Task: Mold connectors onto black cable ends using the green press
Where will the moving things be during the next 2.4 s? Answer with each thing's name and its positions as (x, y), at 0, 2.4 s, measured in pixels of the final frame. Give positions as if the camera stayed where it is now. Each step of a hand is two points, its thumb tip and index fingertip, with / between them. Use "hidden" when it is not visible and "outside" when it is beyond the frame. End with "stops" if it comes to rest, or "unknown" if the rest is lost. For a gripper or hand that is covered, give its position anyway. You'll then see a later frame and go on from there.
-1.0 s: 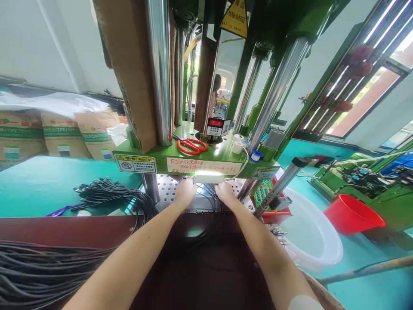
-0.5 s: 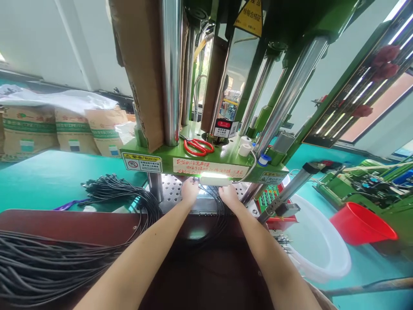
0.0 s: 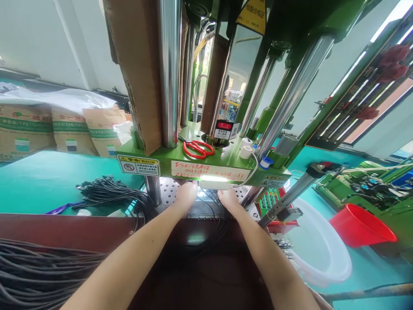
right hand: (221, 190)/(219, 191) (210, 188)/(207, 187)

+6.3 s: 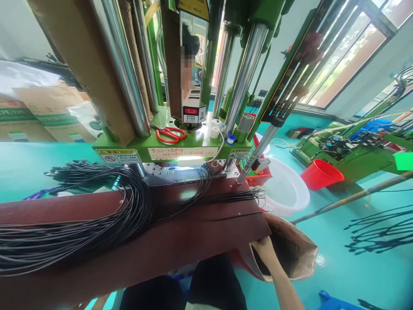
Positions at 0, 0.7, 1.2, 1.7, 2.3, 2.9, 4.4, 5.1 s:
bunch of black cables: (216, 199) (216, 199) (216, 199) (216, 199) (221, 185) (219, 255) (226, 238) (186, 211)
right hand: (249, 236)/(250, 225) (250, 238)/(250, 225) (258, 240)/(252, 228) (272, 238)/(270, 217) (245, 197)/(239, 185) (221, 246)/(210, 242) (236, 212)/(231, 210) outside

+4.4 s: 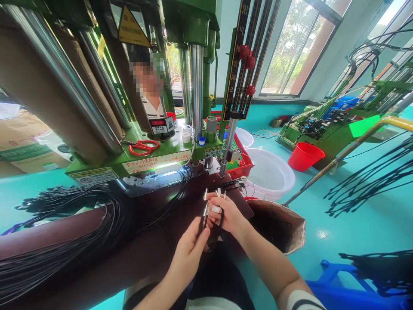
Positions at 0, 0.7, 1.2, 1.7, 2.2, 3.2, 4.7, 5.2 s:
bunch of black cables: (208, 226) (168, 210) (210, 223) (216, 235) (187, 221) (199, 240) (196, 242) (197, 243)
metal connector holder bar: hidden hidden hidden hidden (197, 171) (206, 190) (204, 191) (202, 194)
left hand: (208, 225)/(208, 229) (168, 189)/(170, 201) (214, 207)/(221, 209) (225, 215)/(229, 224) (191, 200)/(194, 204) (215, 209)/(213, 218) (198, 200)/(199, 205) (206, 204)/(203, 207)
right hand: (211, 199)/(206, 199) (243, 278)/(242, 286) (211, 200)/(202, 196) (206, 209)/(192, 198) (204, 178)/(197, 173) (218, 199)/(210, 197) (215, 203)/(210, 197) (214, 203)/(208, 198)

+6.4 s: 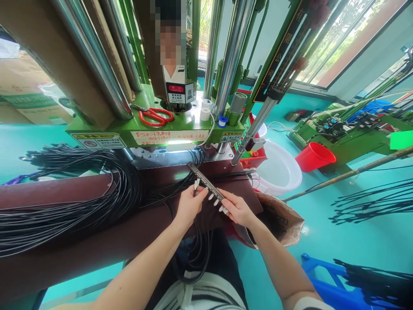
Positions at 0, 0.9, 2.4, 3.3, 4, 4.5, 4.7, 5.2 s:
bunch of black cables: (203, 231) (201, 233) (208, 236) (206, 203) (205, 198) stops
metal connector holder bar: (208, 183) (207, 186) (216, 193) (195, 173) stops
left hand: (209, 189)/(202, 193) (204, 188)/(198, 199) (208, 190)/(202, 202) (173, 197)/(175, 199) (178, 168)/(178, 168) (179, 170)/(179, 172) stops
right hand: (222, 199)/(216, 189) (223, 199)/(215, 191) (235, 208)/(225, 198) (216, 170)/(207, 169) (215, 162)/(211, 164) (216, 163)/(211, 164) (217, 162)/(212, 163) (190, 131)/(188, 127)

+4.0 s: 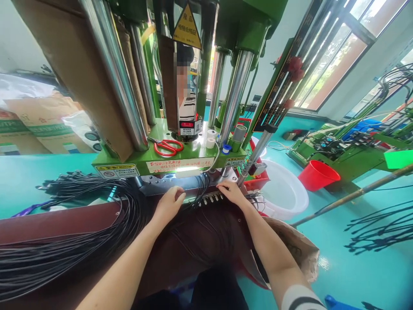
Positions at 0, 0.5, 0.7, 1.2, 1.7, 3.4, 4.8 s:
bunch of black cables: (204, 184) (204, 184) (204, 184) (204, 184) (204, 184) (201, 177) (172, 248)
left hand: (185, 194)/(184, 194) (186, 196)/(185, 197) (185, 196)/(185, 198) (186, 196)/(186, 198) (187, 196)/(187, 198) (193, 164)/(192, 165) (174, 243)/(172, 257)
right hand: (220, 187)/(216, 188) (221, 187)/(216, 188) (222, 186)/(217, 187) (196, 157)/(195, 153) unknown

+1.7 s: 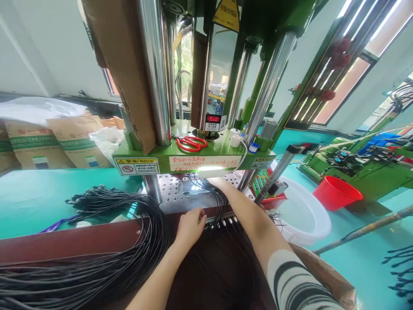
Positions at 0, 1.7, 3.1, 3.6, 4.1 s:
bunch of black cables: (219, 200) (221, 196) (205, 280) (107, 213) (141, 207)
left hand: (205, 215)/(205, 218) (213, 182)/(212, 183) (204, 273)/(201, 290) (100, 198)/(100, 206) (167, 225)/(166, 233)

